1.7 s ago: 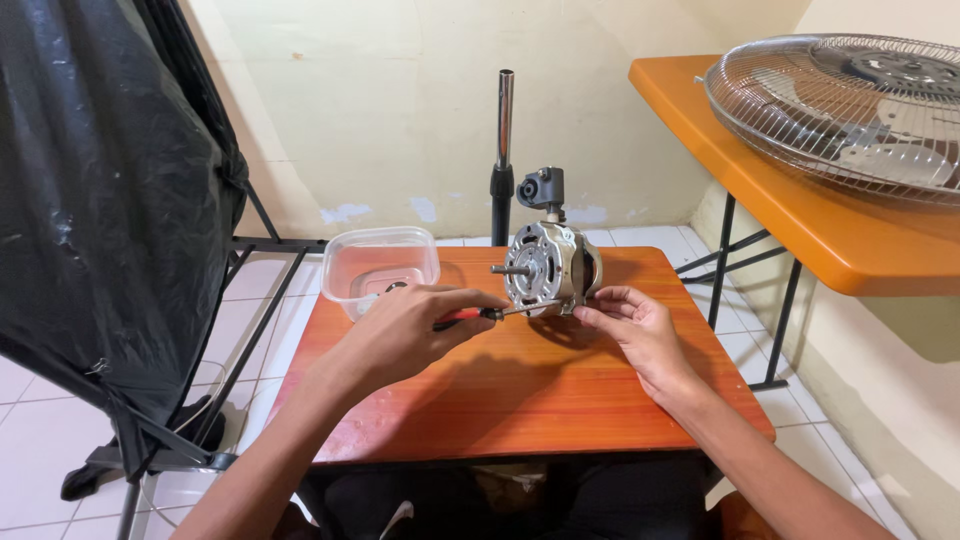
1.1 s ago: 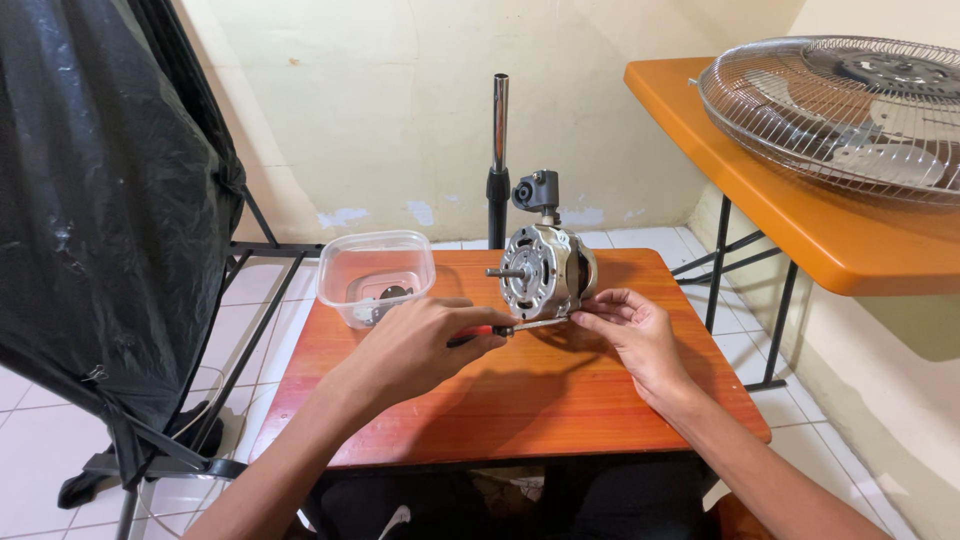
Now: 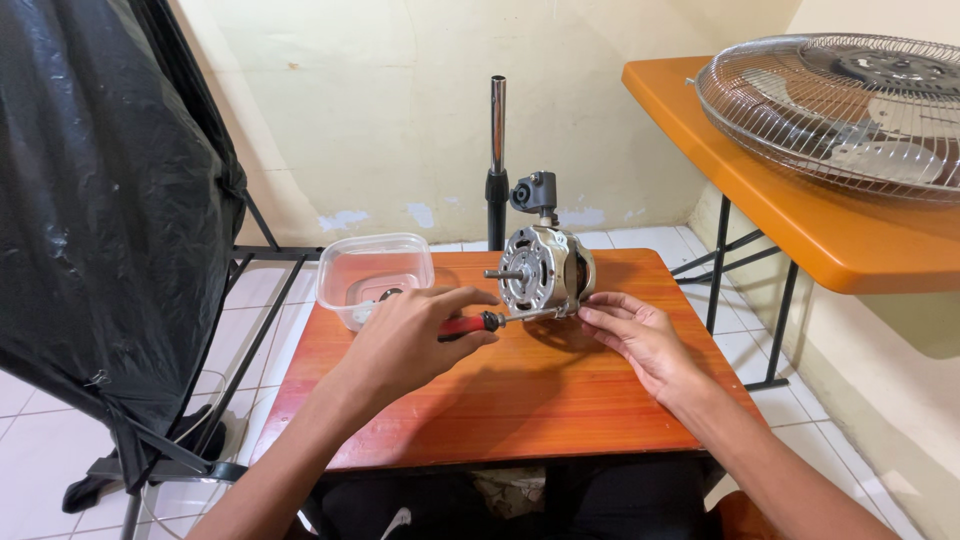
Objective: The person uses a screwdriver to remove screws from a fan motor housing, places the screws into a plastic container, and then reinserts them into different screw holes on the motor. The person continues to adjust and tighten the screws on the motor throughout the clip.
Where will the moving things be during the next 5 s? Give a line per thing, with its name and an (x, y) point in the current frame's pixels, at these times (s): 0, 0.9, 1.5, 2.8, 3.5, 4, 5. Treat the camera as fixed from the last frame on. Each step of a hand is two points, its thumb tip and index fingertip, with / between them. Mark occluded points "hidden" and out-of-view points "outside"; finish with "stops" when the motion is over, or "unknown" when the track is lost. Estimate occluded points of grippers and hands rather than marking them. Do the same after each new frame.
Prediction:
red and black screwdriver: (492, 321) (501, 295) (500, 296) (492, 310) stops
left hand: (487, 340)/(490, 305) (477, 261)/(451, 250) (481, 301)/(458, 261) (481, 331)/(479, 292) (457, 281)/(436, 256) (476, 289)/(458, 282) (478, 329)/(469, 283)
right hand: (590, 314)/(591, 301) (594, 312)/(584, 304) (595, 315)/(587, 308) (574, 323)/(579, 321) stops

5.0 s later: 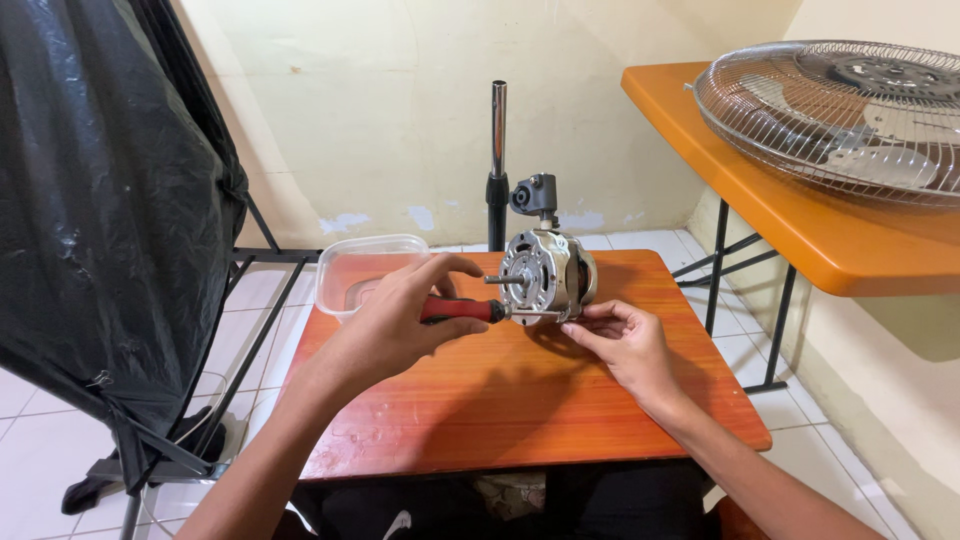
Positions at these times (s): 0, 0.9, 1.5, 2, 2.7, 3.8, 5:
left hand: (477, 330)/(468, 284) (483, 327)/(480, 301) (487, 299)/(477, 284) (489, 324)/(468, 271) (484, 329)/(464, 284) (506, 324)/(500, 309) (503, 341)/(516, 315)
right hand: (574, 329)/(579, 317) (589, 311)/(577, 314) (588, 311)/(576, 319) (589, 310)/(578, 315) (590, 309)/(578, 315) (592, 311)/(582, 301) (585, 321)/(579, 307)

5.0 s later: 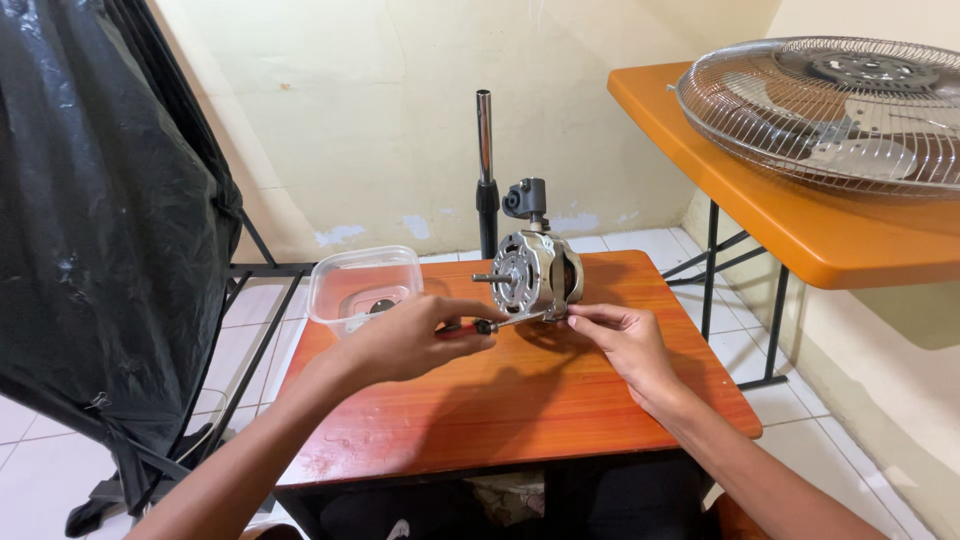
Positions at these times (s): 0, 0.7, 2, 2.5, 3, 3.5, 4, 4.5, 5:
red and black screwdriver: (485, 327) (492, 321) (538, 321) (543, 322) (548, 310) (540, 320) (540, 316) (538, 313) (501, 304)
left hand: (491, 344)/(504, 318) (488, 325)/(493, 321) (537, 328)/(547, 309) (532, 356)/(556, 305) (535, 336)/(542, 313) (546, 314)/(554, 311) (532, 336)/(530, 325) (527, 342)/(525, 328) (504, 318)/(526, 308)
right hand: (575, 321)/(569, 308) (552, 322)/(569, 314) (583, 304)/(586, 284) (588, 298)/(588, 281) (585, 298)/(586, 284) (586, 299)/(584, 287) (578, 306)/(578, 294) (573, 312)/(576, 299) (586, 273)/(593, 250)

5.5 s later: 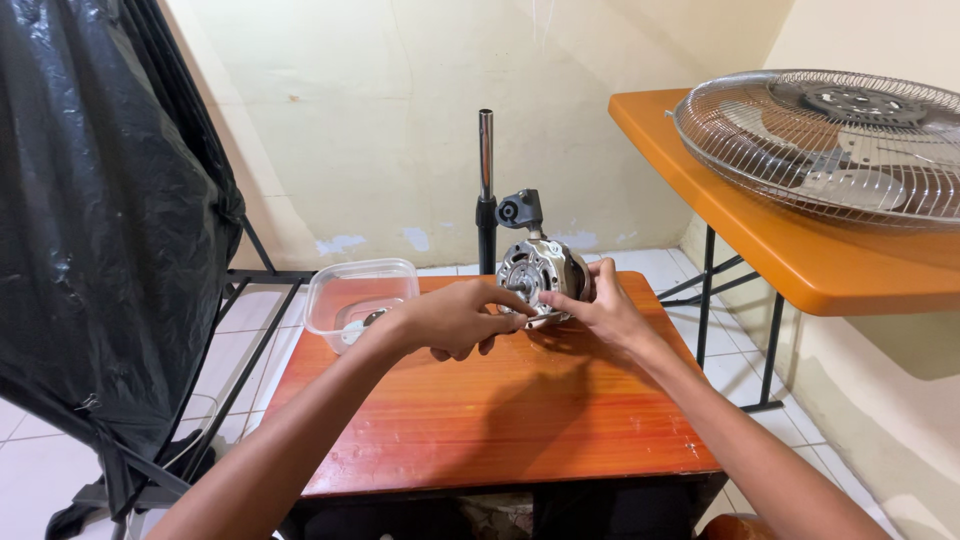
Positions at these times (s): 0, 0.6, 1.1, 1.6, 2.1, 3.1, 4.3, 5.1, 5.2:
red and black screwdriver: (518, 321) (501, 343) (497, 343) (506, 331) (505, 335) (501, 340) (487, 347) (494, 280) (497, 275)
metal fan motor: (543, 280) (555, 304) (553, 299) (554, 296) (553, 297) (550, 297) (550, 295) (563, 288) (563, 289)
left hand: (522, 321)/(531, 321) (492, 355)/(489, 340) (502, 344)/(489, 346) (510, 345)/(512, 335) (498, 349)/(510, 321) (503, 353)/(515, 336) (489, 364)/(489, 338) (513, 286)/(491, 270) (522, 279)/(502, 270)
right hand: (546, 299)/(580, 274) (567, 325)/(571, 260) (584, 348)/(575, 259) (584, 342)/(579, 259) (582, 341)/(576, 258) (581, 345)/(573, 261) (585, 286)/(571, 264) stops

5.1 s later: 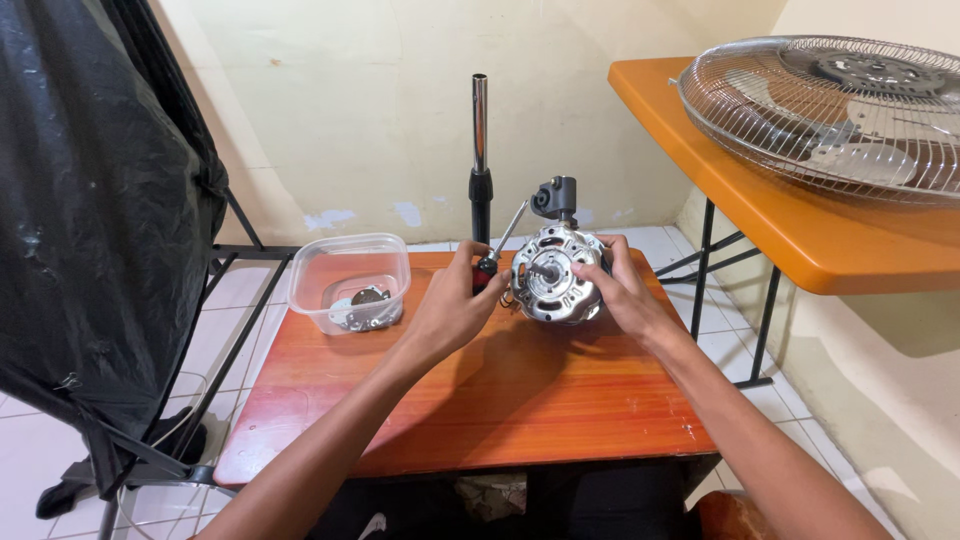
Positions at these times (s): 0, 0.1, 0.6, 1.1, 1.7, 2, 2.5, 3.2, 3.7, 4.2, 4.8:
red and black screwdriver: (489, 264) (492, 259) (524, 276) (516, 285) (487, 255) (496, 265) (490, 261) (476, 252) (309, 238) (290, 274) (302, 280)
metal fan motor: (559, 273) (559, 274) (562, 280) (553, 287) (568, 293) (563, 291) (556, 291) (542, 291) (553, 286) stops
clear plastic container: (350, 282) (350, 282) (350, 282) (350, 282) (350, 282) (350, 282) (350, 282) (350, 282) (350, 282) (356, 274) (366, 269)
metal bracket with gear: (360, 303) (360, 303) (360, 303) (360, 303) (360, 303) (360, 303) (360, 303) (360, 303) (360, 303) (360, 303) (347, 270)
left hand: (509, 270)/(486, 254) (517, 263)/(497, 254) (549, 292)/(547, 263) (547, 302)/(528, 284) (510, 264)/(510, 252) (520, 273)/(518, 264) (513, 267)/(509, 261) (497, 256)/(490, 257) (332, 257)/(315, 239) (312, 280)/(300, 271) (315, 293)/(301, 272)
right hand: (577, 267)/(591, 244) (578, 266)/(589, 247) (583, 271)/(584, 248) (580, 275)/(567, 252) (601, 291)/(579, 249) (596, 288)/(573, 259) (610, 246)/(612, 217) (542, 271)/(540, 243) (410, 278)/(393, 256) (380, 295)/(388, 300) (416, 295)/(373, 285)

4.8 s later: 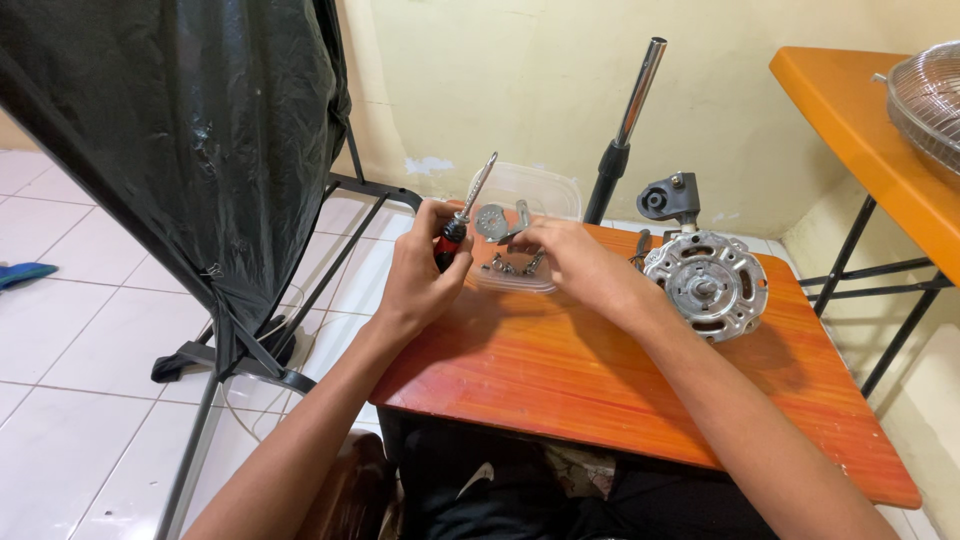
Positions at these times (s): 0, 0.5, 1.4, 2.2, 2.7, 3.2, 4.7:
metal bracket with gear: (501, 224) (515, 248) (510, 245) (504, 248) (491, 252) (491, 251) (491, 263)
right hand: (554, 263)/(513, 244) (553, 263)/(540, 268) (541, 247)/(551, 244) (534, 270)/(534, 259) (521, 276)/(511, 267) (513, 281)/(511, 278) (530, 286)/(523, 281)

